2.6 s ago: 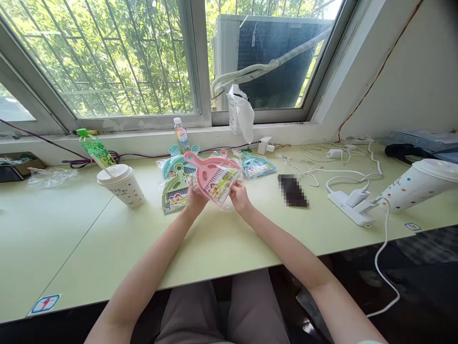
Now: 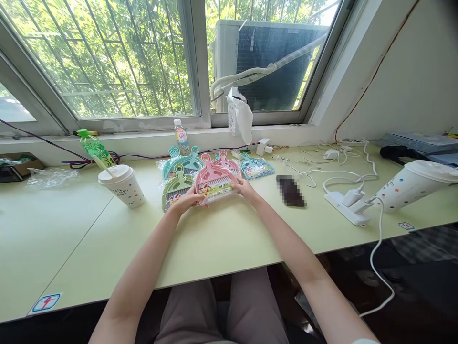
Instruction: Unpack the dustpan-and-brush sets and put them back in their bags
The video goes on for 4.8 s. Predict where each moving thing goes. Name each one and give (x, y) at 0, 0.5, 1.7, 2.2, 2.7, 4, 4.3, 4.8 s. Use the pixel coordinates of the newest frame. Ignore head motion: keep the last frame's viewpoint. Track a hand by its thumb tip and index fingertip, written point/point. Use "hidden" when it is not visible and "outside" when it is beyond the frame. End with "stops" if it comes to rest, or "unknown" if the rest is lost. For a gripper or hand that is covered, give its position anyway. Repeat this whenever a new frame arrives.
pink dustpan-and-brush set in bag: (214, 182) (216, 174) (267, 165) (263, 166) (254, 164) stops
pink dustpan-and-brush set: (227, 163) (227, 163) (227, 163) (227, 163) (227, 163) (211, 167) (195, 173) (199, 179)
clear plastic bag: (228, 165) (228, 165) (228, 165) (228, 165) (228, 165) (222, 172) (207, 179) (206, 184)
left hand: (207, 199)/(207, 181) (207, 186)/(205, 180) (207, 186)/(207, 185) (209, 192)/(208, 188) (210, 193)/(210, 189) (211, 194)/(208, 192) (190, 176)/(207, 177) (194, 181)/(202, 179)

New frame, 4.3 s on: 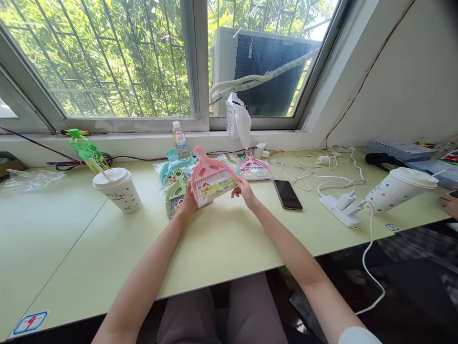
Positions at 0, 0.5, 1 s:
pink dustpan-and-brush set: (212, 180) (211, 185) (217, 188)
right hand: (232, 178)/(232, 180) (225, 186)/(224, 187) (219, 196)/(221, 184)

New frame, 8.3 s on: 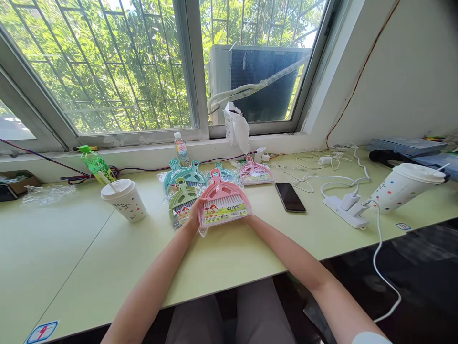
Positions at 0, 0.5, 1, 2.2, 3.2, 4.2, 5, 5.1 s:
pink dustpan-and-brush set: (223, 202) (221, 199) (207, 191) (215, 188) (223, 198) (242, 181) (236, 183) (233, 185)
clear plastic bag: (222, 205) (220, 203) (206, 195) (214, 191) (205, 201) (188, 185) (184, 182) (184, 182)
left hand: (208, 200)/(214, 196) (205, 198)/(210, 194) (195, 193)/(200, 188) (196, 187)/(210, 185) (199, 189)/(201, 186) (177, 186)/(184, 184) (215, 204)/(218, 198) (218, 207)/(221, 199)

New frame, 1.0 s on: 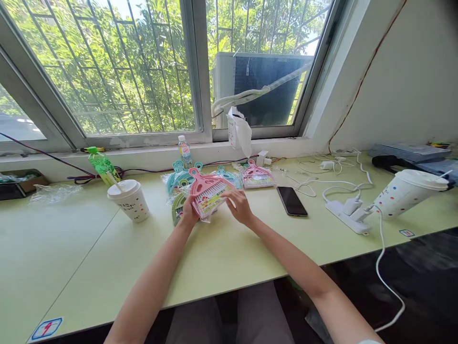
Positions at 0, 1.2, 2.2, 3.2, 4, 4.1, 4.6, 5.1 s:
pink dustpan-and-brush set: (210, 193) (218, 190) (225, 200) (244, 183) (239, 186) (235, 187) (224, 195) (224, 194)
clear plastic bag: (209, 197) (217, 193) (208, 202) (191, 187) (188, 183) stops
left hand: (198, 195)/(203, 190) (199, 188)/(213, 187) (202, 190)/(204, 187) (180, 188)/(187, 186) (218, 206)/(220, 200) (221, 209)/(223, 201) (220, 210)/(220, 205) (222, 211)/(219, 205)
right hand: (227, 198)/(222, 199) (230, 189)/(231, 188) (232, 192)/(232, 188) (252, 182)/(256, 183) (248, 185)/(250, 184) (245, 185)/(247, 184) (234, 190)/(236, 188) (235, 190)/(236, 188)

